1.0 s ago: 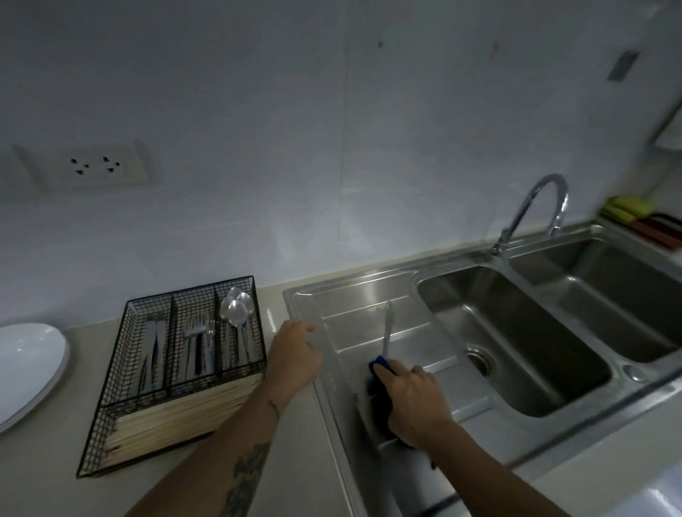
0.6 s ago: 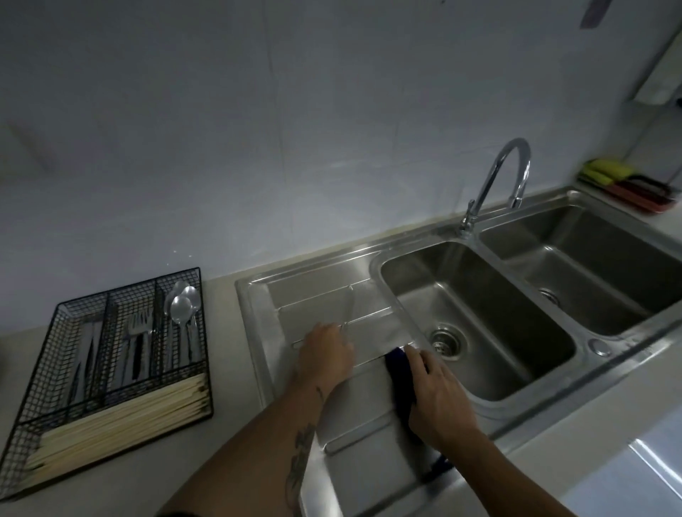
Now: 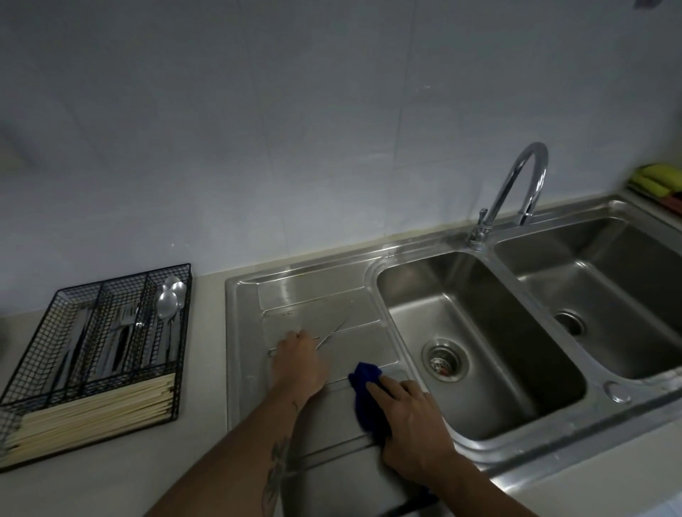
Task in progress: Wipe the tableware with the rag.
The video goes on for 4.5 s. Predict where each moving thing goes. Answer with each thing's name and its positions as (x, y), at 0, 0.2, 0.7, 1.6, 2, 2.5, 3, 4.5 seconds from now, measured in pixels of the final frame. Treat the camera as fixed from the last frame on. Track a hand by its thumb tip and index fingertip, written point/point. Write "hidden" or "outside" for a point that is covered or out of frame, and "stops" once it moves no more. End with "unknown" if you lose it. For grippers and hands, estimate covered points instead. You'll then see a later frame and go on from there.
blue rag: (369, 397) (368, 396) (331, 360) (286, 356) (264, 355) (285, 361) (307, 355) (239, 380)
silver table knife: (326, 339) (327, 341) (297, 356) (266, 352) (252, 366) (247, 366) (260, 346) (192, 333)
left hand: (316, 358)/(311, 345) (313, 363)/(307, 344) (271, 380)/(286, 357) (217, 365)/(249, 350) (216, 379)/(235, 381) (222, 365)/(205, 388) (232, 367)/(238, 376) (195, 332)/(202, 344)
right hand: (386, 435)/(367, 377) (388, 430)/(366, 373) (341, 392)/(336, 337) (286, 403)/(275, 350) (277, 385)/(272, 328) (290, 405)/(282, 344) (313, 384)/(313, 333) (250, 424)/(237, 360)

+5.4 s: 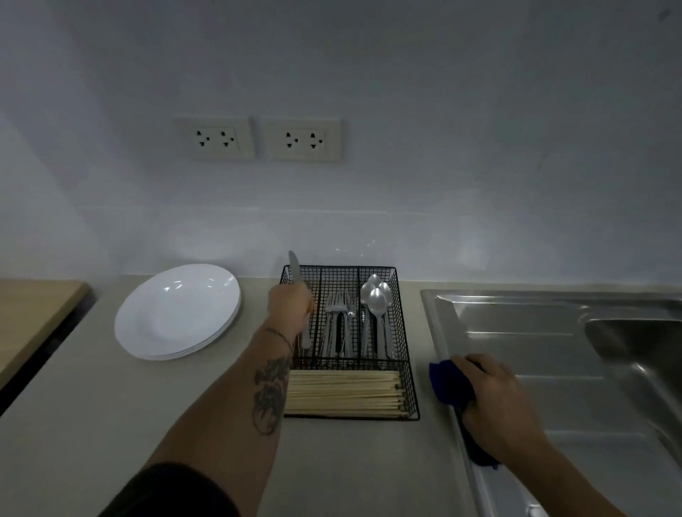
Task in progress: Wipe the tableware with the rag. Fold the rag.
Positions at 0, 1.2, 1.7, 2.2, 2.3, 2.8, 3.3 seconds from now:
blue rag: (452, 390) (473, 419) (497, 502) outside outside outside outside
left hand: (301, 297)/(309, 301) (358, 335)/(370, 325) (470, 460)/(472, 439) (449, 499)/(446, 464) (446, 505)/(434, 465) outside/(468, 471) outside/(473, 469)
right hand: (468, 413)/(449, 369) (484, 434)/(473, 389) (510, 483)/(496, 454) outside/(521, 516) outside/(531, 485) outside/(506, 509) outside/(521, 490)

